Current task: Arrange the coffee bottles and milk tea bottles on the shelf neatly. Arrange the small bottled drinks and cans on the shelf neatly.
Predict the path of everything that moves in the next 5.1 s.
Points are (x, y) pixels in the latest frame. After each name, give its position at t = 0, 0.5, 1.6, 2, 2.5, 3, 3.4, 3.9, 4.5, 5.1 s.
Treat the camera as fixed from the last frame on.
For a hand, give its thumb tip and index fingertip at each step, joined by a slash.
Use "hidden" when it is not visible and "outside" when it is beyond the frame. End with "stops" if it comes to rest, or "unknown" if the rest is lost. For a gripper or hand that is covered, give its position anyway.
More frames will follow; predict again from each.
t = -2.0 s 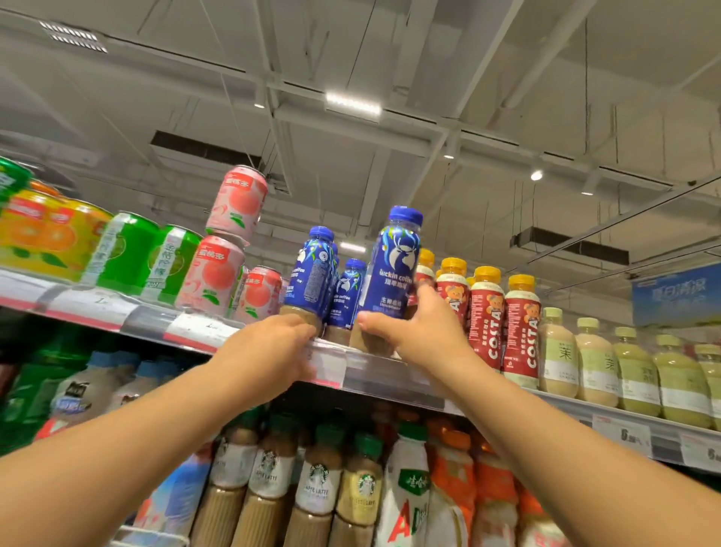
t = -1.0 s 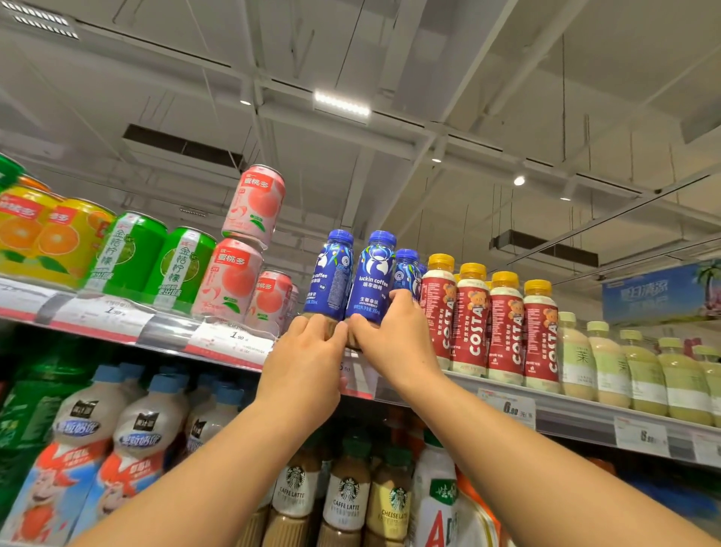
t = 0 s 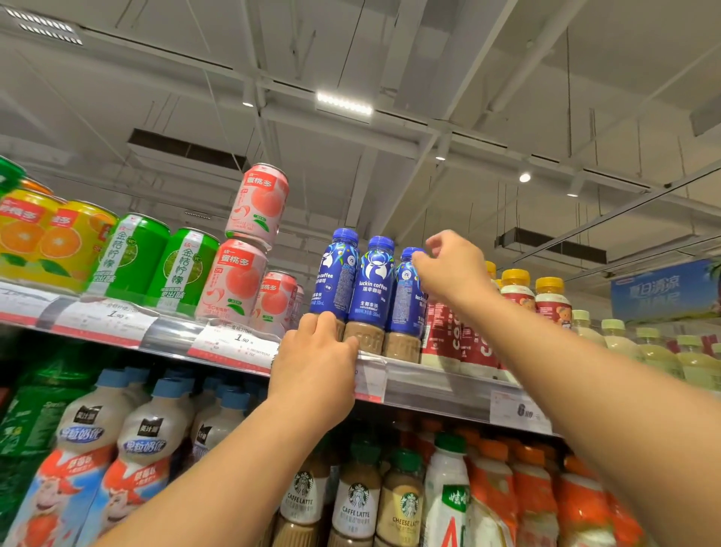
blue Luckin coffee bottle: (333, 282) (333, 282) (343, 286) (346, 286) (362, 330) (362, 330) hidden hidden hidden hidden
left hand: (355, 373)/(359, 329) (348, 367)/(356, 333) (330, 305)/(322, 291) (346, 312)/(326, 287) (379, 388)/(374, 353) outside outside outside unknown
right hand: (418, 253)/(425, 245) (410, 266)/(410, 248) (420, 365)/(415, 370) (421, 366)/(416, 369) (423, 369)/(420, 368) outside outside outside outside outside

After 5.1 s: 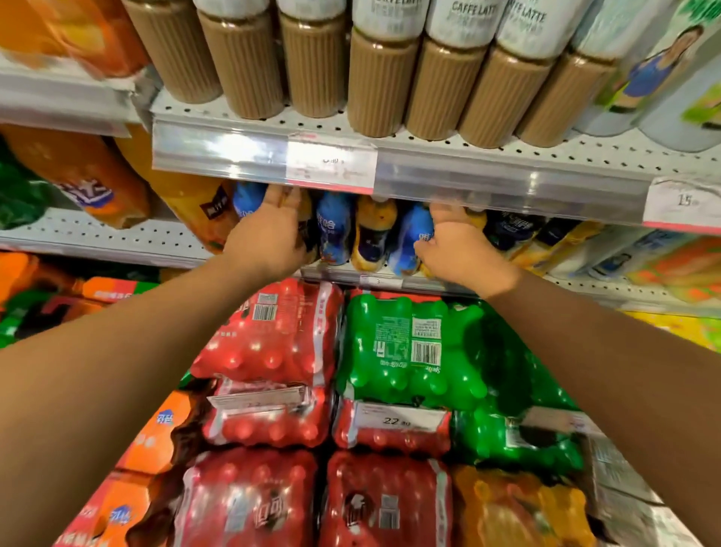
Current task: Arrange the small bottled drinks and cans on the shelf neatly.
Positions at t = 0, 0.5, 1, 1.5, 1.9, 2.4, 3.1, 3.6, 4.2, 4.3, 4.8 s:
yellow milk tea bottle with white cap and dark label: (303, 226) (300, 232) (283, 238) (171, 301) (164, 288) (173, 282) (182, 285) (185, 289) (195, 284) (193, 288) (287, 305)
small blue coffee bottle with gold cap: (411, 239) (408, 243) (400, 265) (275, 247) (276, 232) (280, 227) (299, 224) stops
left hand: (303, 242)/(296, 179) (282, 218)/(282, 203) (287, 245)/(274, 219) (190, 274)/(171, 252) (189, 257)/(166, 243) (187, 245)/(174, 225) (185, 251)/(173, 235) (184, 253)/(174, 235) (196, 255)/(181, 240) (193, 255)/(183, 239) (292, 275)/(283, 251)
right hand: (421, 240)/(428, 190) (421, 228)/(426, 214) (419, 276)/(428, 252) (294, 241)/(307, 222) (279, 214)/(299, 213) (274, 190)/(284, 204) (330, 203)/(355, 200) (321, 218)/(338, 209) (323, 224)/(333, 228) (326, 226)/(331, 222) (296, 333)/(310, 266)

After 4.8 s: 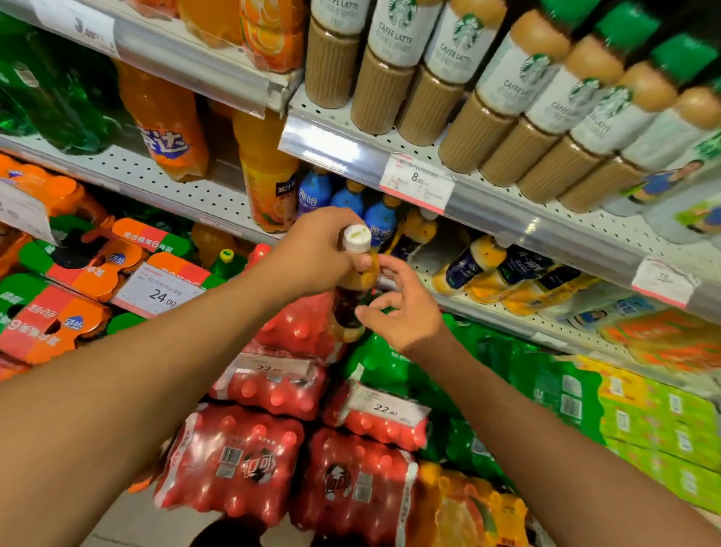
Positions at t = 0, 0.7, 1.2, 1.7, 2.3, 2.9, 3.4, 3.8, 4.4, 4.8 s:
yellow milk tea bottle with white cap and dark label: (354, 284) (469, 282) (449, 256) (444, 249) (439, 254) (439, 254) (439, 254) (429, 258) stops
yellow milk tea bottle with white cap and dark label: (470, 264) (470, 264) (470, 264) (470, 264) (464, 275) (483, 268) (498, 261) stops
left hand: (366, 262)/(364, 241) (373, 238)/(392, 177) (356, 240)/(386, 179) (361, 237)/(389, 176) (364, 235)/(388, 174) (362, 232)/(388, 173) (365, 231)/(386, 173) (365, 233)/(387, 175) (360, 236)/(389, 174) (368, 234)/(389, 175)
right hand: (353, 308)/(374, 258) (469, 281)/(487, 277) (444, 255)/(460, 248) (438, 240)/(451, 243) (435, 240)/(450, 246) (481, 244)/(498, 256) (469, 243)/(476, 225) (427, 235)/(425, 242) (421, 234)/(419, 245) (427, 234)/(432, 239)

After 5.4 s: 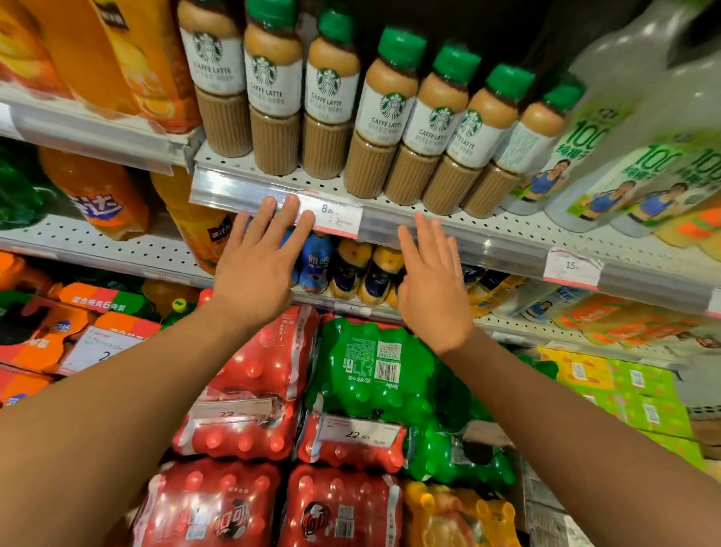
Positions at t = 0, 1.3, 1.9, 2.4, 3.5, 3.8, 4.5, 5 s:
left hand: (276, 276)/(301, 212) outside unknown
right hand: (414, 282)/(404, 227) outside unknown

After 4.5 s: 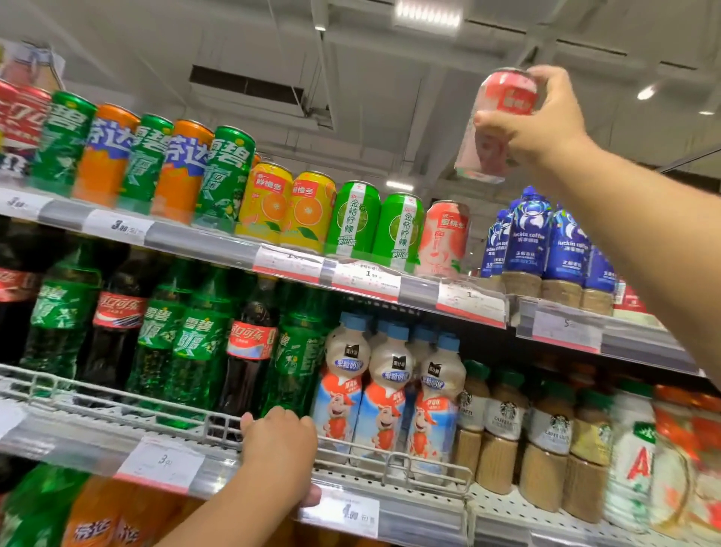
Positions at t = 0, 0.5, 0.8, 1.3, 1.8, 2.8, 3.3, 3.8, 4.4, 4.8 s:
pink peach drink can: (496, 124) (505, 219) (495, 240) (489, 251) (487, 249) (486, 267) (486, 267) (486, 267) hidden hidden
left hand: (313, 484)/(297, 432) (317, 484)/(299, 434) (314, 487)/(299, 437) (314, 487)/(299, 436) (314, 484)/(298, 433) (280, 501)/(273, 442) outside outside outside/(189, 526) outside
right hand: (476, 116)/(523, 74) (486, 215)/(518, 182) (477, 229)/(509, 204) (462, 241)/(497, 215) (464, 254)/(499, 210) (356, 525)/(343, 485) (359, 545)/(352, 492) outside/(360, 496) outside/(398, 519) outside

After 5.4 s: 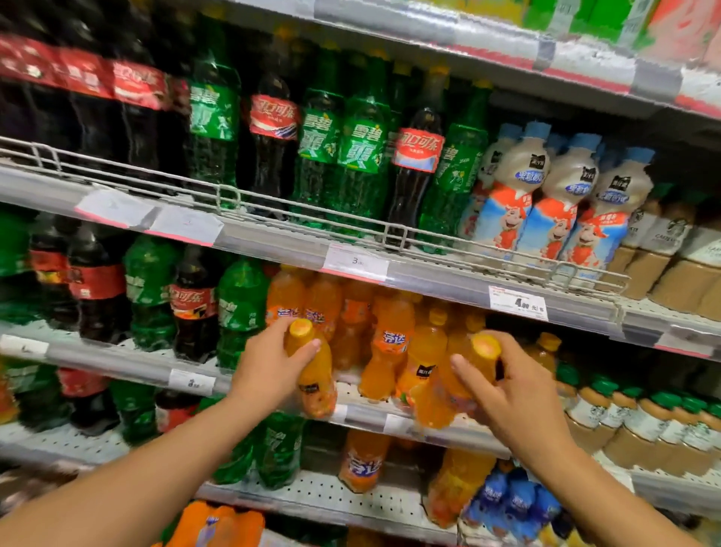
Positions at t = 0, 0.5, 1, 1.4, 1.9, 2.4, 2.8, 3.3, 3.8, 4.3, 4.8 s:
Minute Maid orange juice bottle: (312, 370) (232, 394) (231, 399) (250, 395) (332, 429) (516, 399) (506, 371) (492, 376) (490, 376) (485, 390) (485, 390)
orange Fanta bottle: (456, 383) (345, 348) (353, 344) (353, 340) (354, 368) stops
left hand: (317, 340)/(306, 326) (244, 363)/(241, 347) (245, 367)/(243, 353) (266, 363)/(262, 349) (361, 380)/(348, 377) (481, 325)/(485, 279) (419, 333)/(448, 276) (417, 332)/(450, 275) (417, 329)/(452, 273) (420, 320)/(461, 268) (288, 295)/(318, 236)
right hand: (456, 362)/(464, 351) (336, 313)/(346, 307) (355, 299)/(365, 306) (361, 311)/(365, 300) (304, 432)/(335, 372) (514, 395)/(526, 356) (505, 367)/(522, 333) (485, 366)/(515, 327) (492, 369)/(508, 323) (488, 371)/(507, 317) (417, 278)/(420, 247)

